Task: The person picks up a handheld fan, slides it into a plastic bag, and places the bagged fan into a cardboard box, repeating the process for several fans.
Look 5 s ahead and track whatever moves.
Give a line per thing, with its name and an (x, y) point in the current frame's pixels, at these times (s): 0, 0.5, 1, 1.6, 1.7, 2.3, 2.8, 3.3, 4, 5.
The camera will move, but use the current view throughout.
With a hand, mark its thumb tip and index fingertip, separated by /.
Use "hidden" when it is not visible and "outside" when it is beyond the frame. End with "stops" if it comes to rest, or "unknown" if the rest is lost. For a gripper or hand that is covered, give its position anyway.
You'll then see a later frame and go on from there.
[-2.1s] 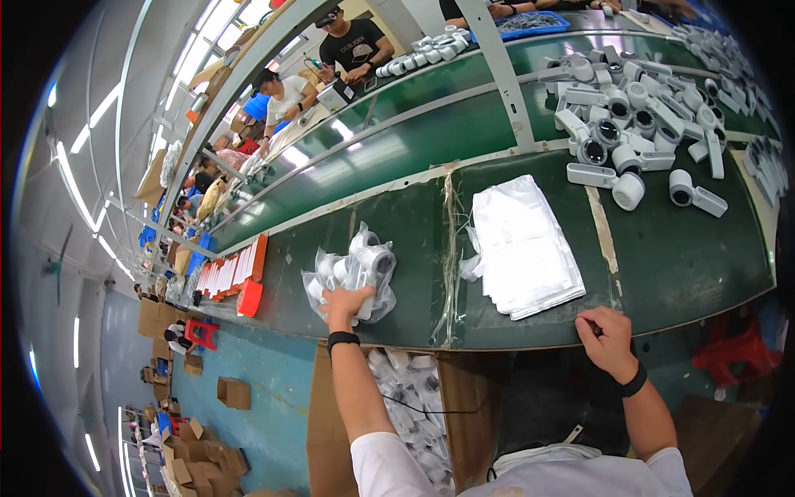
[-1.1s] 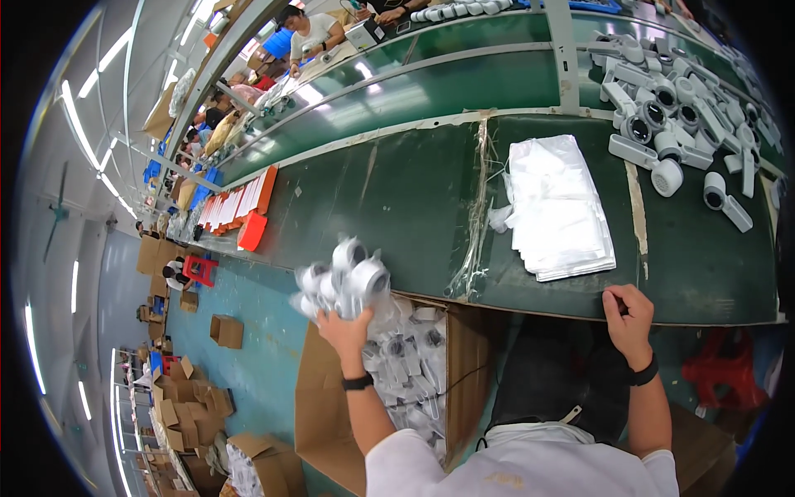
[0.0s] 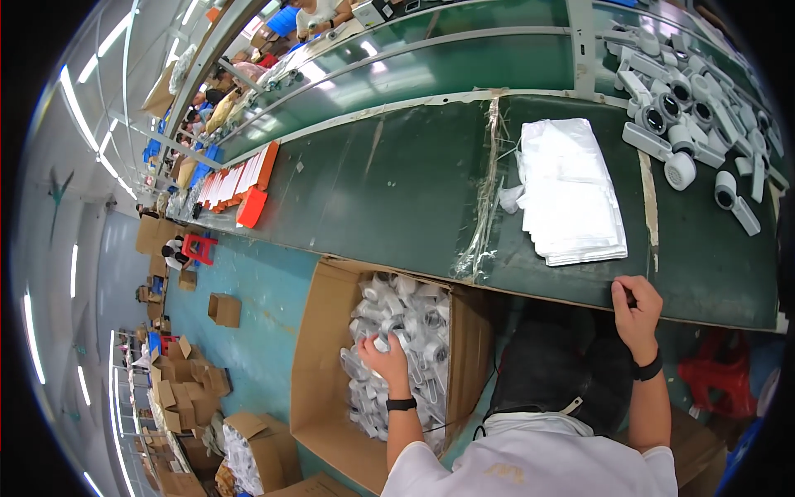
white handheld fan: (734, 201) (734, 201) (734, 201) (724, 206) (708, 227) (648, 220) (677, 220) (656, 239) (662, 244) (661, 235)
clear plastic bag: hidden hidden hidden (580, 199) (579, 202) (595, 256) (592, 250) (592, 295) (598, 288) (590, 302)
left hand: (391, 335)/(377, 335) (521, 243)/(514, 230) (566, 219)/(562, 212) (586, 226)/(580, 224) (589, 233)/(586, 232) (578, 227)/(581, 227) (463, 228)/(461, 222) (611, 297)/(614, 288) (592, 277)/(593, 272) (575, 269)/(577, 265)
right hand: (619, 284)/(620, 282) (615, 288)/(617, 286) (727, 229)/(738, 217) (716, 238)/(725, 231) (694, 256)/(704, 243) (624, 252)/(633, 237) (651, 250)/(657, 233) (624, 288)/(631, 263) (625, 289)/(634, 264) (636, 272)/(644, 255)

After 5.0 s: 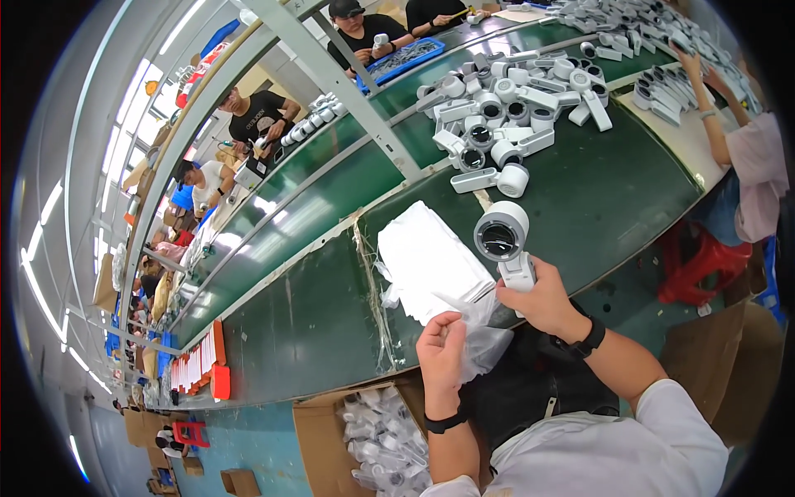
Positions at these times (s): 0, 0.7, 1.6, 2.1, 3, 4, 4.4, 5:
white handheld fan: (508, 248) (511, 328) (507, 270) (487, 295) (386, 429) hidden hidden hidden
clear plastic bag: (478, 335) (474, 330) (509, 276) (490, 303) (387, 429) hidden hidden hidden
left hand: (453, 320)/(456, 316) (470, 313)/(471, 306) (529, 338)/(532, 332) (507, 332)/(502, 310) (394, 434)/(388, 438) (447, 318)/(440, 303) (447, 317)/(441, 307) (448, 320)/(443, 311)
right hand: (499, 292)/(502, 273) (538, 338)/(507, 294) (511, 291)/(514, 255) (499, 315)/(499, 289) (504, 306)/(499, 302) (526, 261)/(523, 250) (472, 198)/(479, 171) (470, 190)/(482, 183)

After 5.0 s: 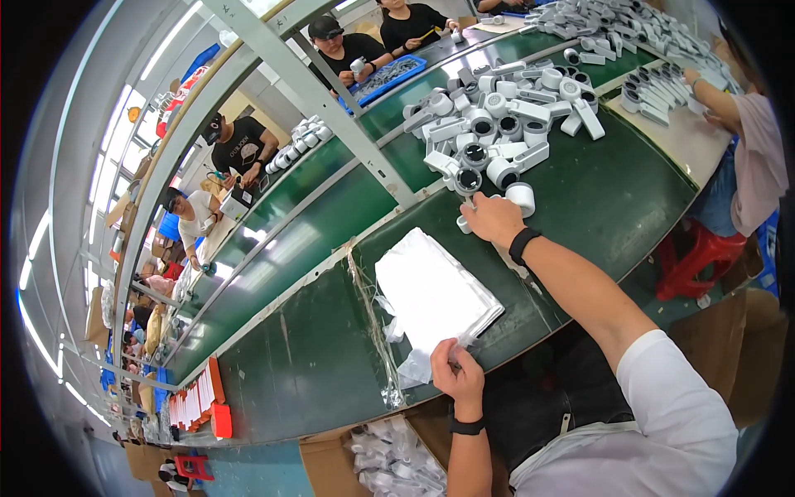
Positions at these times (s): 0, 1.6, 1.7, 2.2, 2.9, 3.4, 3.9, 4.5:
white handheld fan: (502, 206) (510, 337) (510, 335) (522, 313) (464, 335) (370, 440) (329, 401) (334, 364)
clear plastic bag: (425, 362) (490, 335) (494, 333) (528, 314) (481, 343) (378, 439) (330, 405) (333, 364)
left hand: (455, 349)/(450, 340) (489, 351)/(485, 353) (493, 351)/(487, 353) (513, 361)/(497, 342) (488, 372)/(474, 343) (420, 460)/(398, 442) (358, 422)/(339, 421) (356, 376)/(327, 386)
right hand: (466, 212)/(478, 204) (522, 354)/(510, 311) (521, 353)/(511, 309) (526, 325)/(517, 307) (523, 341)/(519, 334) (510, 381)/(505, 379) (517, 318)/(513, 315) (529, 237)/(525, 217)

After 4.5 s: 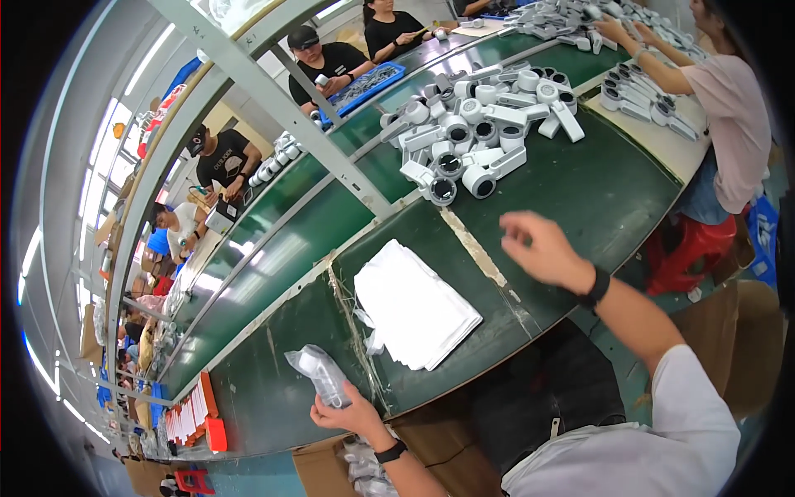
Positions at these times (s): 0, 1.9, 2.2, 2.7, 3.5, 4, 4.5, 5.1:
clear plastic bag: (319, 374) (337, 373) stops
white handheld fan: (492, 173) (495, 292) (501, 284) (519, 291) (499, 329) (502, 317) (330, 394) (319, 367)
clear plastic bag: hidden (462, 326) (479, 340) (485, 332) (482, 323) (505, 323) (339, 393) (317, 373)
left hand: (344, 384)/(316, 395) (460, 333)/(459, 328) (452, 337)/(458, 334) (462, 334)/(468, 331) (499, 340)/(495, 337) (508, 356)/(491, 333) (361, 411)/(348, 404) (323, 390)/(309, 391)
right hand: (509, 243)/(505, 223) (496, 335)/(496, 298) (497, 326)/(499, 299) (524, 337)/(523, 304) (514, 352)/(504, 318) (510, 340)/(506, 309) (500, 338)/(498, 333) (505, 317)/(503, 314)

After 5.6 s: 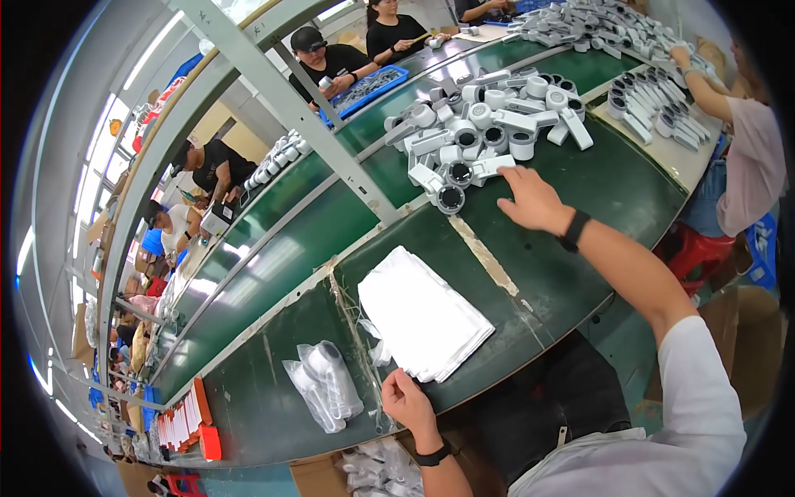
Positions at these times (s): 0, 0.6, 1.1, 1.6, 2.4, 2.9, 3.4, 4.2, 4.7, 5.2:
white handheld fan: (476, 170) (483, 180) (520, 285) (519, 288) (507, 309) (558, 375) (526, 359) (512, 335) (351, 407) (303, 394)
clear plastic bag: hidden hidden hidden (411, 331) (483, 356) (494, 341) (494, 337) (513, 340) (364, 404) (302, 397)
left hand: (396, 372)/(403, 373) (396, 373)/(403, 375) (436, 336)/(426, 328) (430, 334)/(426, 334) (465, 357)/(474, 359) (474, 349)/(478, 347) (492, 352)/(491, 351) (527, 368)/(511, 344) (384, 430)/(375, 418) (312, 417)/(302, 420)
right hand: (503, 204)/(501, 174) (506, 198)/(505, 184) (524, 316)/(521, 306) (524, 318)/(520, 305) (510, 343)/(510, 316) (573, 387)/(546, 338) (544, 372)/(522, 341) (524, 357)/(520, 325) (513, 361)/(508, 357) (515, 332)/(513, 328)

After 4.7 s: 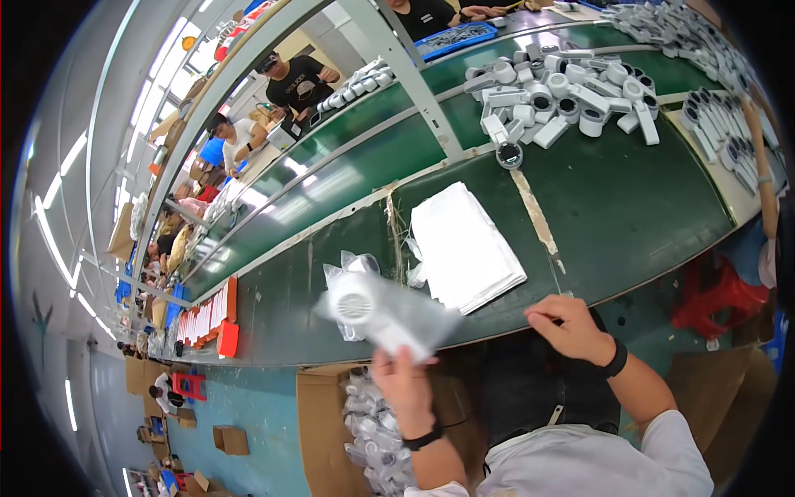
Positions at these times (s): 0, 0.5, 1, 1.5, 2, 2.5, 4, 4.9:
white handheld fan: (376, 316) (333, 304) stops
clear plastic bag: (389, 317) (330, 306) stops
white handheld fan: (503, 144) (503, 144) (503, 144) (505, 147) (507, 172) (527, 266) hidden (515, 269)
left hand: (400, 346)/(394, 334) (334, 327)/(324, 329) (417, 297)/(421, 297) (424, 301)/(428, 303) (420, 298)/(424, 300) (472, 268)/(466, 262) (466, 264)/(464, 254) (466, 269)/(464, 265)
right hand: (536, 314)/(533, 309) (545, 290)/(544, 287) (553, 227)/(550, 216) (509, 133)/(486, 132) (531, 190)/(532, 162) (538, 286)/(538, 272) unknown

